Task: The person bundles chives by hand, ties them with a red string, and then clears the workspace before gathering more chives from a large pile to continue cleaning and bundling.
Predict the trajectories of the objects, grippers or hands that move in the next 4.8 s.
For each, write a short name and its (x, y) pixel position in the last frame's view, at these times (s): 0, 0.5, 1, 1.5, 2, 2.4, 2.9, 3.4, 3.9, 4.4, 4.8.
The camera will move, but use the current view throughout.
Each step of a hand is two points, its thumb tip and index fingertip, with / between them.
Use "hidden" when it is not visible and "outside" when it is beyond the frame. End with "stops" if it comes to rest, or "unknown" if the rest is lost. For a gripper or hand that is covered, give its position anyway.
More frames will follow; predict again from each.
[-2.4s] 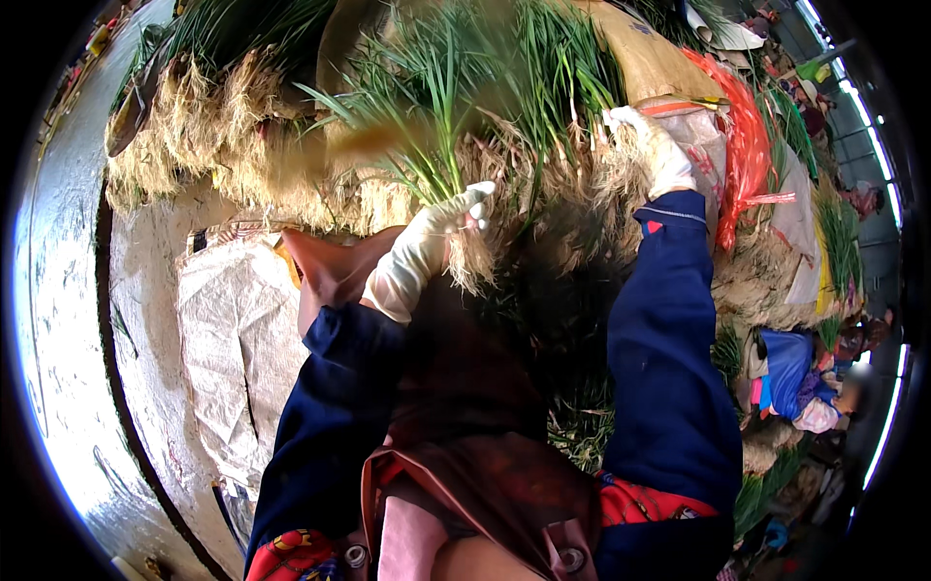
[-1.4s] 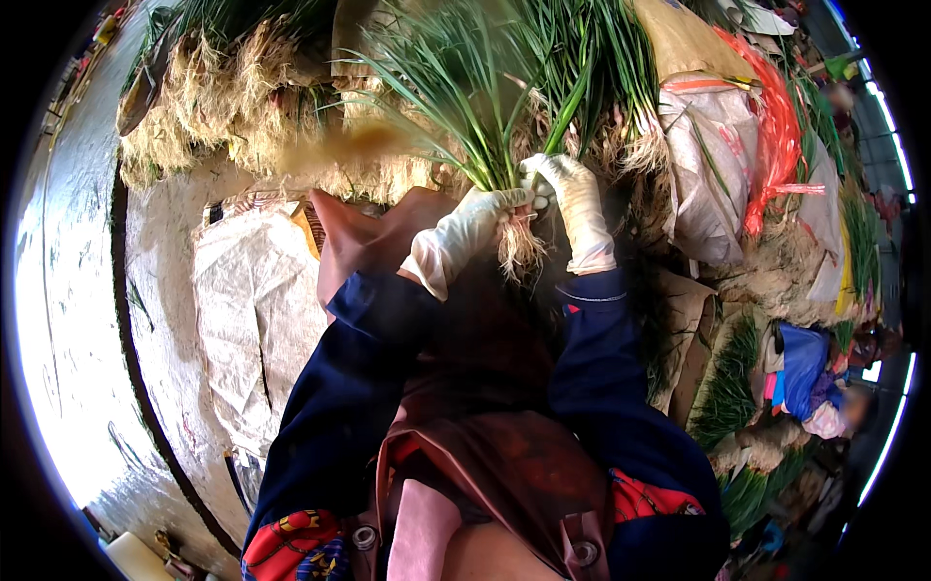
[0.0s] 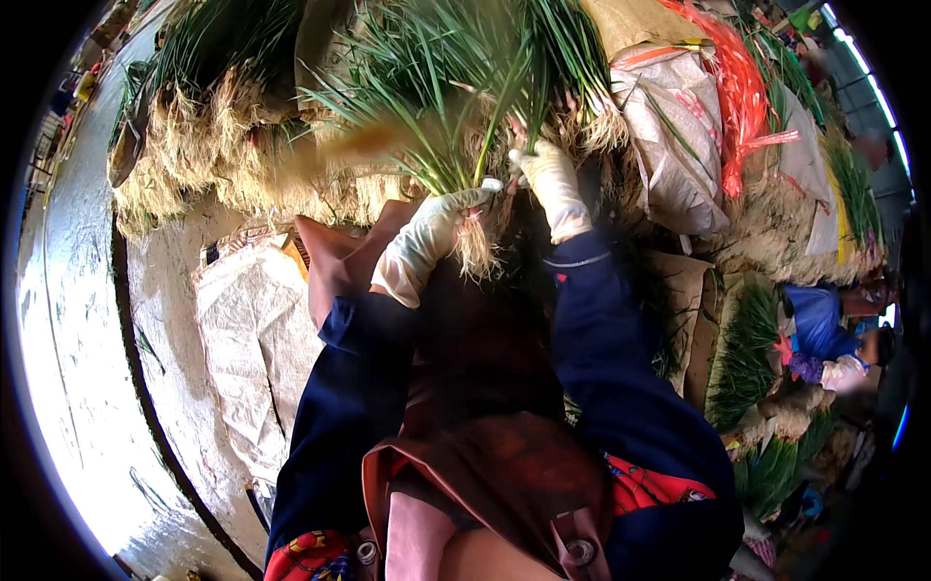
thick bunch of chives: (454, 157) (454, 160) (362, 51) (450, 150) (460, 154) (460, 155) (440, 167) (437, 163) (436, 169) (449, 162) (440, 169)
left hand: (484, 189)/(497, 186) (482, 200)/(496, 203) (384, 68)/(440, 39) (496, 189)/(518, 187) (502, 193)/(516, 192) (489, 200)/(504, 199) (493, 219)/(505, 222) (488, 224)/(500, 221) (488, 217)/(504, 219) (502, 227)/(506, 224) (493, 222)/(500, 221)
right hand: (507, 155)/(512, 157) (520, 163)/(520, 170) (567, 111)/(582, 111) (520, 188)/(520, 193) (520, 169)/(512, 175) (526, 153)/(499, 146) (570, 231)/(575, 216) (478, 88)/(485, 82) (498, 137)/(468, 92) (495, 98)/(498, 84) (450, 129)/(454, 121)

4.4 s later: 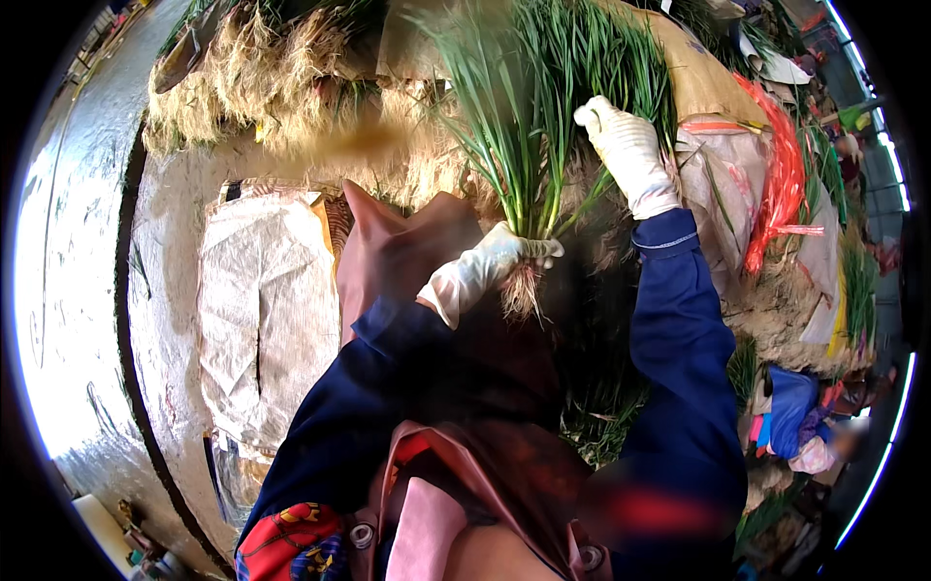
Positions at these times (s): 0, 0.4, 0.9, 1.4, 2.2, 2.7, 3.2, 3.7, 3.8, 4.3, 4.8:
thick bunch of chives: (524, 171) (515, 175) (502, 146) (492, 102) (533, 160) (537, 167) (526, 151) (455, 151) stops
left hand: (556, 247)/(559, 245) (551, 239)/(555, 241) (530, 200)/(534, 211) (526, 139)/(540, 118) (571, 203)/(571, 202) (562, 213)/(569, 213) (526, 195)/(547, 163) (493, 183)/(504, 145) (492, 180)/(504, 145) stops
right hand: (583, 126)/(588, 114) (543, 142)/(544, 136) (609, 98)/(600, 119) (661, 191)/(668, 190) (616, 205)/(616, 197) (628, 188)/(617, 191) (639, 189)/(642, 192) (647, 151)/(647, 149) (621, 162)/(633, 153) (619, 138)/(615, 131) (616, 137)/(620, 137)

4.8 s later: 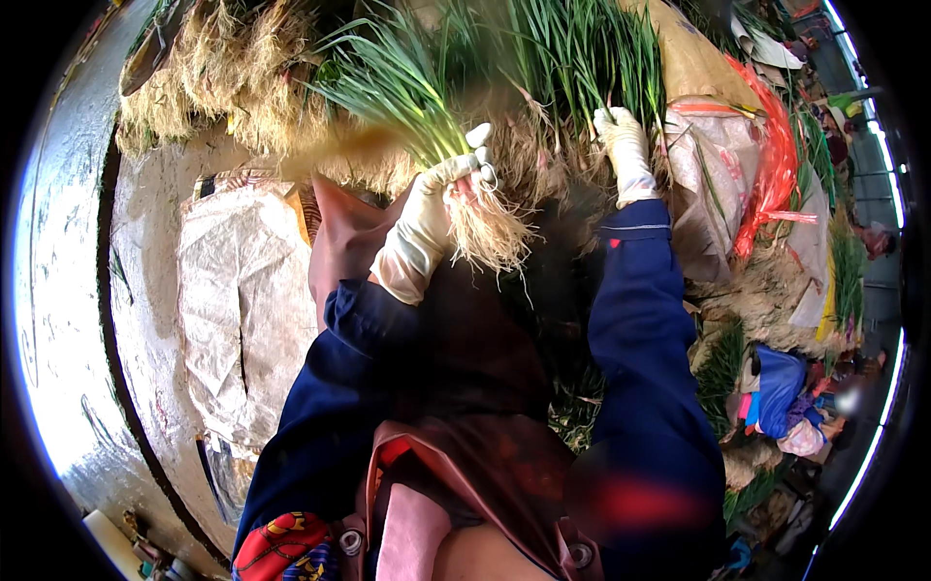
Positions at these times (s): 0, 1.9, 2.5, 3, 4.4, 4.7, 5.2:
thick bunch of chives: (436, 138) (428, 137) (484, 173) (153, 281) (535, 105) (591, 108) (730, 121)
left hand: (470, 160)/(485, 134) (461, 163)/(480, 137) (573, 220)/(580, 181) (189, 288)/(190, 243) (566, 169)/(553, 173) (624, 178)/(611, 161) (740, 189)/(739, 180)
right hand: (602, 117)/(606, 117) (692, 146)/(676, 139) (627, 232)/(592, 174) (524, 206)/(491, 153) (755, 225)/(763, 225) (749, 213)/(741, 207) (766, 204)/(752, 193)

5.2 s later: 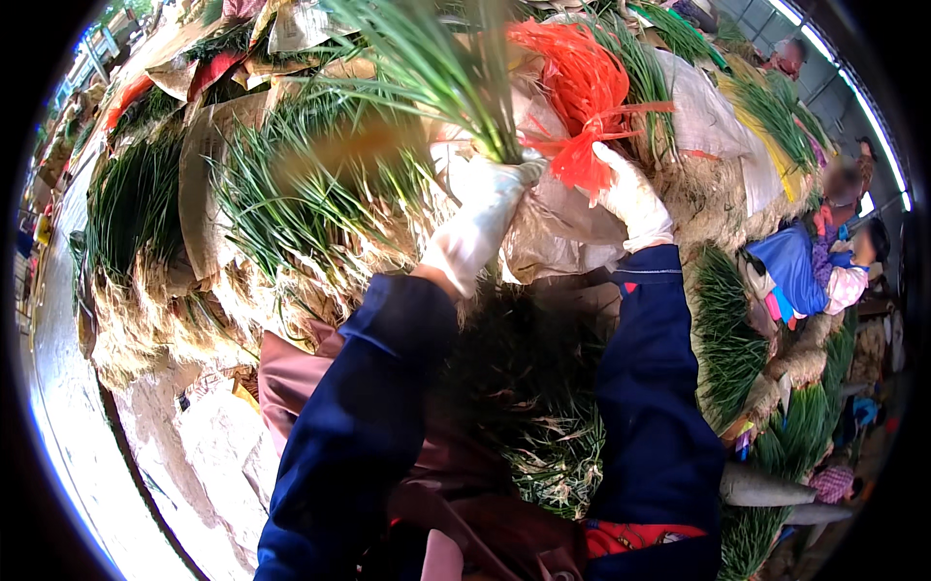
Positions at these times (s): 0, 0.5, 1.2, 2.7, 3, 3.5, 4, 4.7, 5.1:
thick bunch of chives: (473, 109) (490, 114) (432, 132) (439, 128) (447, 129) (153, 360) (179, 531) outside outside
bundle of red plastic strings: (585, 87) (587, 88) (584, 80) (574, 79) (588, 80) (598, 78) (518, 76) hidden hidden
single red plastic string: hidden hidden hidden hidden hidden (336, 246) (262, 357) (250, 492) (282, 489)
left hand: (538, 163)/(531, 156) (550, 168)/(543, 162) (501, 163)/(495, 162) (515, 162)/(503, 151) (517, 180)/(510, 174) (191, 353)/(198, 361) (184, 500)/(192, 498) (278, 575)/(277, 574) (314, 570)/(314, 569)
right hand: (601, 143)/(580, 143) (597, 140)/(576, 138) (609, 130)/(592, 117) (597, 134)/(580, 131) (608, 129)/(592, 124) (614, 122)/(598, 123) (509, 101)/(529, 82) (216, 412)/(218, 413) (234, 399)/(221, 399)

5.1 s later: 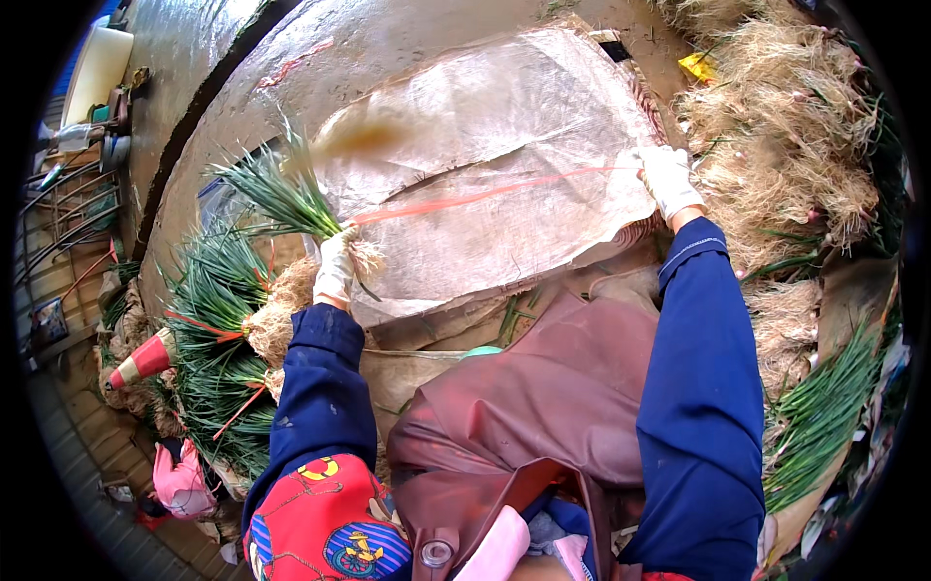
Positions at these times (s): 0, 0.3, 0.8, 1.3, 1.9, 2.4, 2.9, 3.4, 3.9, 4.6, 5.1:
thick bunch of chives: (305, 214) (277, 244) (277, 210) (486, 192) (483, 205) (487, 211) (487, 209) (484, 206) (491, 206) (483, 174) (483, 174)
single red plastic string: (487, 193) (468, 227) (468, 228) (460, 233) stops
left hand: (353, 226)/(353, 224) (319, 252)/(316, 252) (333, 235)/(335, 232) (511, 221)/(521, 220) (465, 269)/(455, 257) (469, 260)/(467, 264) (430, 224)/(428, 221) (477, 263)/(476, 261) (478, 276)/(482, 273) (600, 305)/(615, 292) (698, 405)/(717, 368)
right hand: (645, 178)/(641, 148) (673, 181)/(677, 123) (572, 219)/(563, 191) (511, 248)/(506, 250) (538, 249)/(539, 232) (496, 260)/(495, 260) (511, 258)/(505, 246) (505, 252)/(505, 248) (483, 265)/(478, 260) (723, 311)/(700, 300) (654, 525)/(662, 518)

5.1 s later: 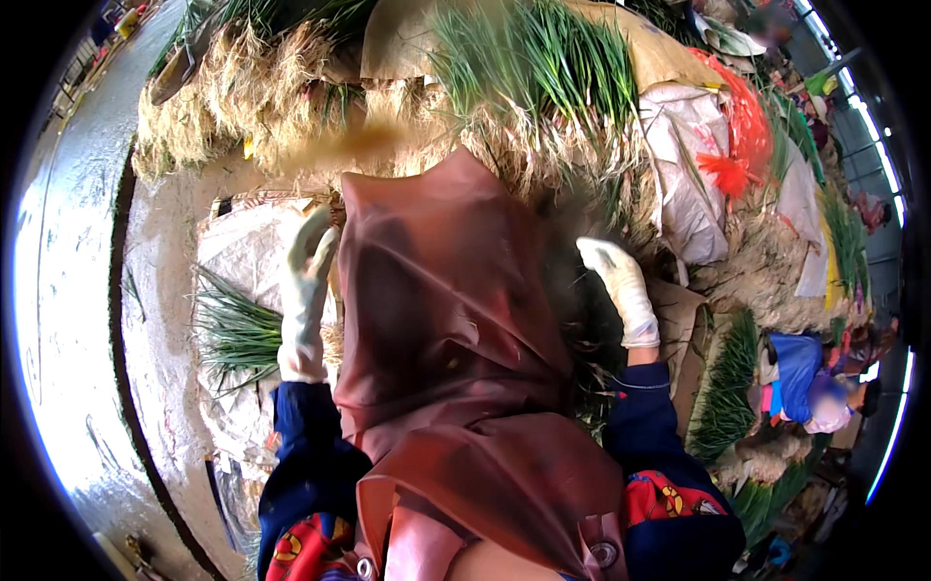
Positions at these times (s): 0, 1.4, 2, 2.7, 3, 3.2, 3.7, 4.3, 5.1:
thin bunch of chives: hidden (497, 167) (440, 159) (473, 171) (457, 162) (455, 166) (452, 165) (487, 174) (466, 181)
left hand: (341, 230)/(330, 209) (503, 204)/(515, 205) (484, 168)/(492, 171) (492, 189)/(507, 190) (474, 178)/(490, 177) (485, 179)/(498, 182) (486, 184)/(496, 179) (527, 210)/(524, 213) (475, 200)/(493, 201)
right hand: (594, 254)/(595, 243) (502, 172)/(488, 186) (529, 188)/(542, 189) (510, 172)/(503, 181) (529, 255)/(538, 246) (509, 200)/(520, 206) (493, 185)/(513, 188) (526, 183)/(530, 191) (539, 214)/(544, 216)

